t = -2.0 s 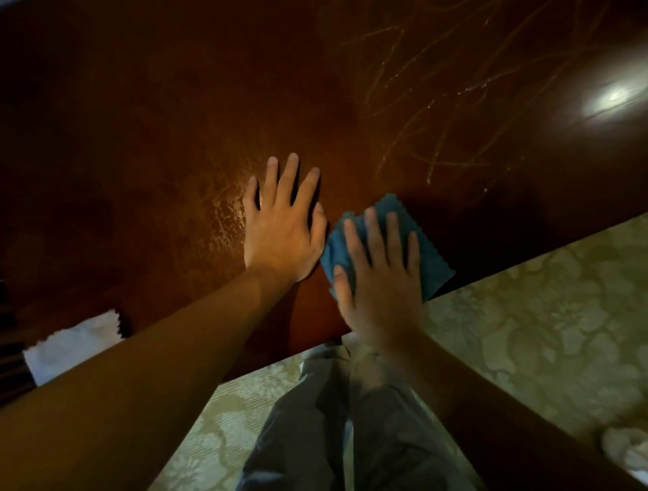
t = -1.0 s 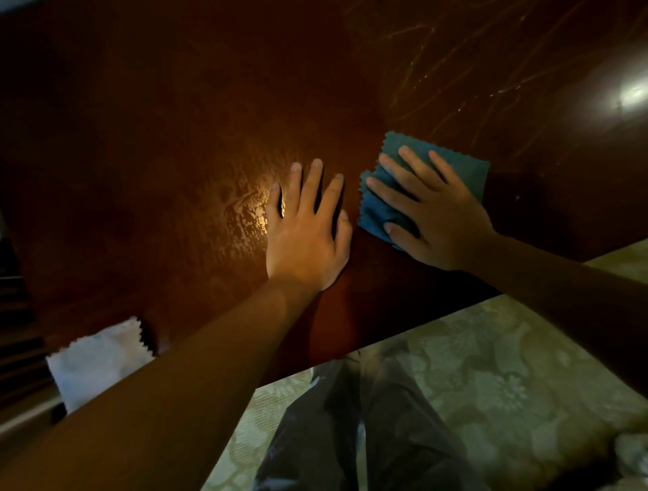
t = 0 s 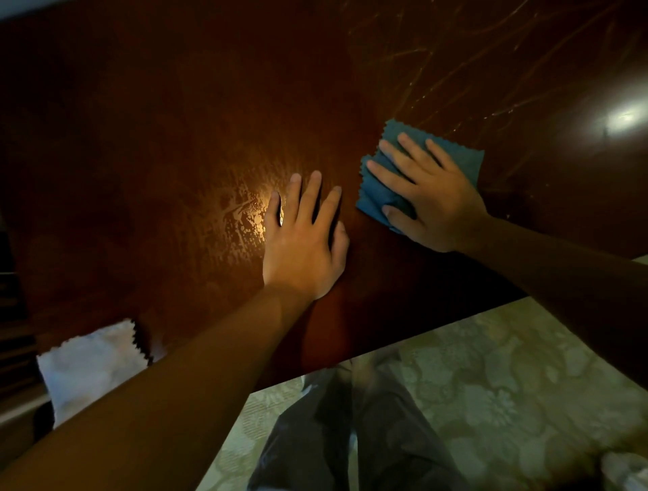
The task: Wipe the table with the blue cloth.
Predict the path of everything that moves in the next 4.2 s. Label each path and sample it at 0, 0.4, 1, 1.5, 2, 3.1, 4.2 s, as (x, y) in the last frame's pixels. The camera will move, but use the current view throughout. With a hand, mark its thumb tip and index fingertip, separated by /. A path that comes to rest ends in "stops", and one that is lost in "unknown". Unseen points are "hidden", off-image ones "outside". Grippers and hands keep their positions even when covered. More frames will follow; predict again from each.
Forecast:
blue cloth: (419, 181) (430, 253) (427, 174) (416, 180) (410, 241) (392, 134) (384, 95)
left hand: (338, 222)/(330, 185) (338, 222)/(330, 185) (338, 223)/(330, 185) (339, 223)/(331, 187) (340, 223)/(330, 187) (337, 217)/(325, 183) (323, 128)/(305, 98)
right hand: (384, 203)/(374, 158) (390, 269)/(392, 222) (385, 184)/(400, 139) (374, 190)/(387, 146) (367, 263)/(367, 214) (359, 162)/(351, 119) (357, 129)/(335, 90)

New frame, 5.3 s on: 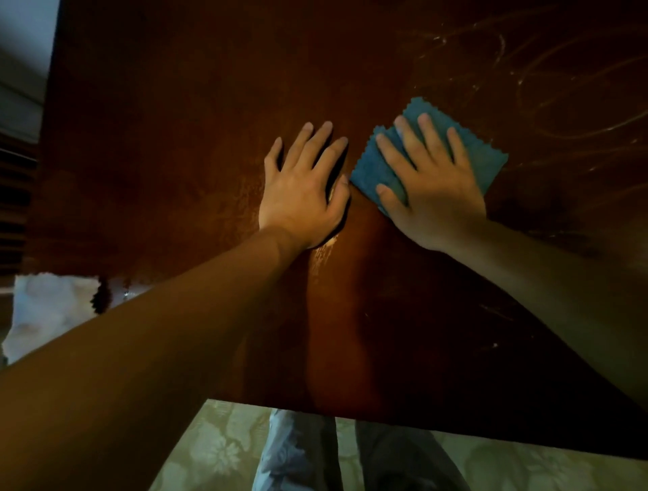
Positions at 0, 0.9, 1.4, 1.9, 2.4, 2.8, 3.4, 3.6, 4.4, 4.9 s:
blue cloth: (428, 163) (429, 115) (421, 165) (422, 87) (423, 113) (427, 106) (435, 22) (414, 15) (356, 13) (524, 25)
left hand: (344, 174)/(339, 136) (342, 176)/(338, 137) (343, 177)/(337, 138) (344, 177)/(338, 138) (342, 175)/(337, 139) (352, 121)/(347, 87) (355, 123)/(347, 88) stops
right hand: (382, 184)/(388, 134) (385, 138)/(382, 91) (378, 192)/(373, 141) (378, 109)/(378, 61) (378, 119)/(394, 74) (383, 102)/(407, 63) (390, 16)/outside (372, 19)/outside (314, 11)/outside (478, 17)/outside

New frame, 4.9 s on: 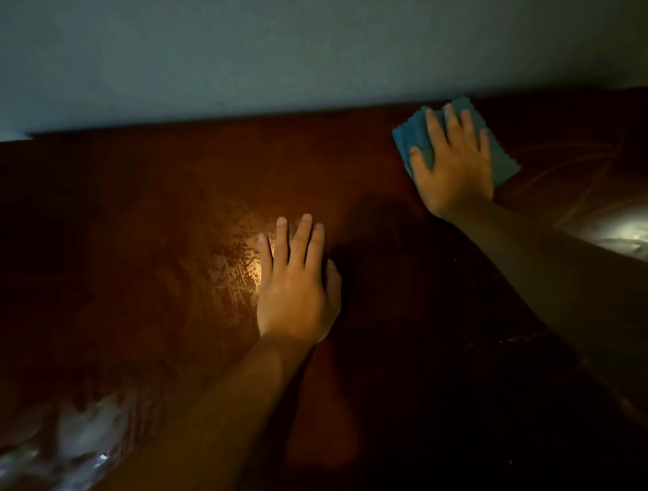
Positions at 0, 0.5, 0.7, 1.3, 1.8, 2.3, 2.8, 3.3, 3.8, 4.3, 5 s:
blue cloth: (456, 151) (379, 173) (375, 179) (473, 206) (395, 243) (472, 246) (401, 301) (434, 301) (469, 304) (364, 370) outside
left hand: (329, 259)/(313, 226) (328, 260)/(314, 225) (330, 261)/(313, 225) (330, 261)/(312, 225) (332, 260)/(311, 224) (330, 260)/(310, 224) (330, 259)/(313, 224) (330, 259)/(313, 224) (330, 260)/(314, 225) (330, 259)/(313, 225) (411, 353)/(406, 311)
right hand: (416, 148)/(434, 112) (338, 178)/(356, 134) (335, 184)/(348, 140) (431, 197)/(455, 160) (354, 246)/(375, 204) (431, 241)/(448, 204) (352, 300)/(375, 257) (393, 313)/(397, 265) (427, 291)/(455, 255) (317, 381)/(331, 332) outside/(341, 484)

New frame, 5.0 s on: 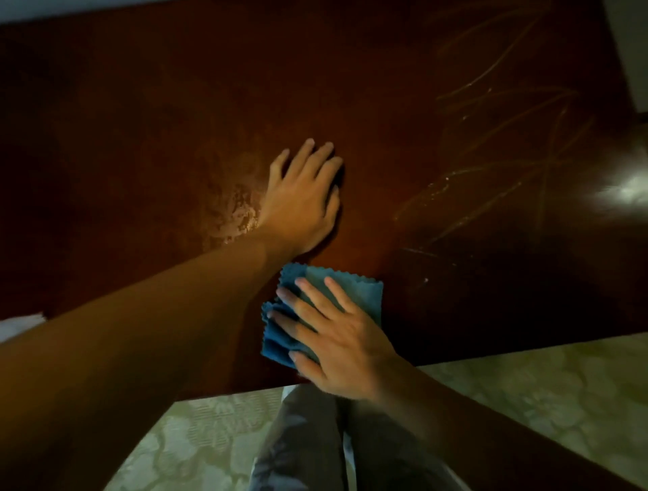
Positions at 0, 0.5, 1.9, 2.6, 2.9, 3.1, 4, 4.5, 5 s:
blue cloth: (322, 319) (416, 202) (458, 259) (377, 314) (466, 297) (498, 291) (451, 287) (507, 281) (428, 257)
left hand: (335, 187)/(334, 157) (354, 187)/(350, 159) (367, 192)/(357, 158) (366, 193)/(357, 160) stops
right hand: (294, 347)/(279, 304) (374, 220)/(371, 179) (417, 267)/(423, 227) (335, 327)/(346, 278) (425, 292)/(440, 254) (458, 282)/(477, 247) (410, 282)/(427, 244) (469, 262)/(497, 231) (385, 257)/(400, 217)

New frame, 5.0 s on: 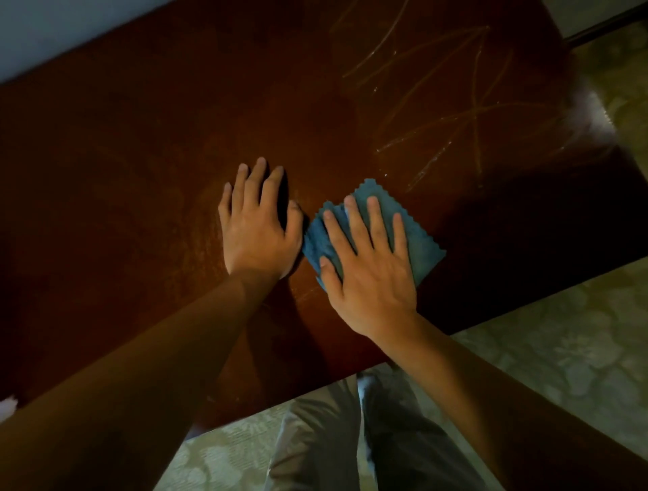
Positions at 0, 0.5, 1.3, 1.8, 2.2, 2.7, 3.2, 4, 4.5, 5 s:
blue cloth: (373, 245) (385, 215) (381, 197) (386, 224) (367, 178) (340, 100) (352, 151) (354, 107) (349, 49) (353, 93)
left hand: (290, 198)/(273, 167) (290, 198)/(274, 167) (292, 198)/(278, 168) (292, 198)/(276, 167) (291, 198)/(276, 168) (292, 200)/(276, 169) (294, 197)/(276, 171) (290, 102)/(283, 81) (294, 103)/(284, 77) (295, 103)/(284, 74)
right hand: (327, 256)/(335, 210) (357, 243)/(335, 201) (346, 221)/(338, 179) (354, 256)/(336, 209) (335, 208)/(320, 169) (302, 124)/(295, 81) (318, 176)/(313, 135) (315, 134)/(308, 97) (312, 75)/(307, 38) (314, 111)/(320, 76)

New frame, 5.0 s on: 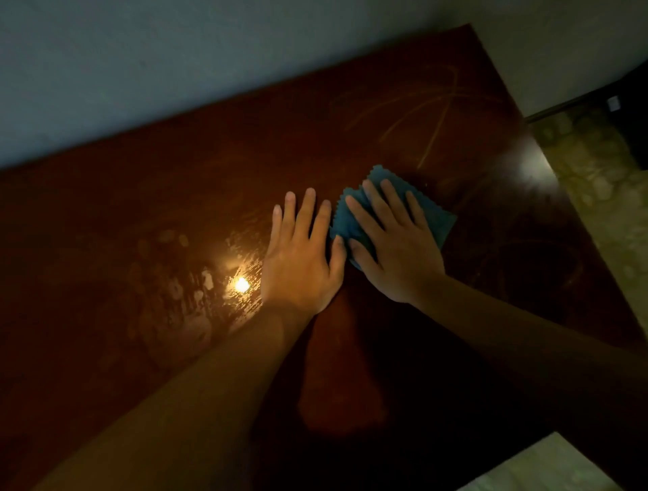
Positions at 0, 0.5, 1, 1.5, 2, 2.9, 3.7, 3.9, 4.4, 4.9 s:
blue cloth: (391, 222) (382, 191) (368, 142) (366, 139) (367, 164) (375, 150) (374, 99) (372, 97) (399, 139) (412, 122)
left hand: (338, 233)/(322, 197) (336, 232)/(323, 203) (338, 235)/(320, 199) (342, 235)/(321, 201) (339, 234)/(318, 203) (339, 234)/(318, 205) (373, 204)/(346, 173) stops
right hand: (353, 237)/(354, 197) (347, 218)/(338, 176) (339, 164)/(328, 126) (339, 163)/(328, 122) (340, 198)/(320, 160) (344, 172)/(336, 131) (341, 114)/(342, 71) (338, 106)/(340, 63) (364, 153)/(367, 111) (378, 132)/(380, 97)

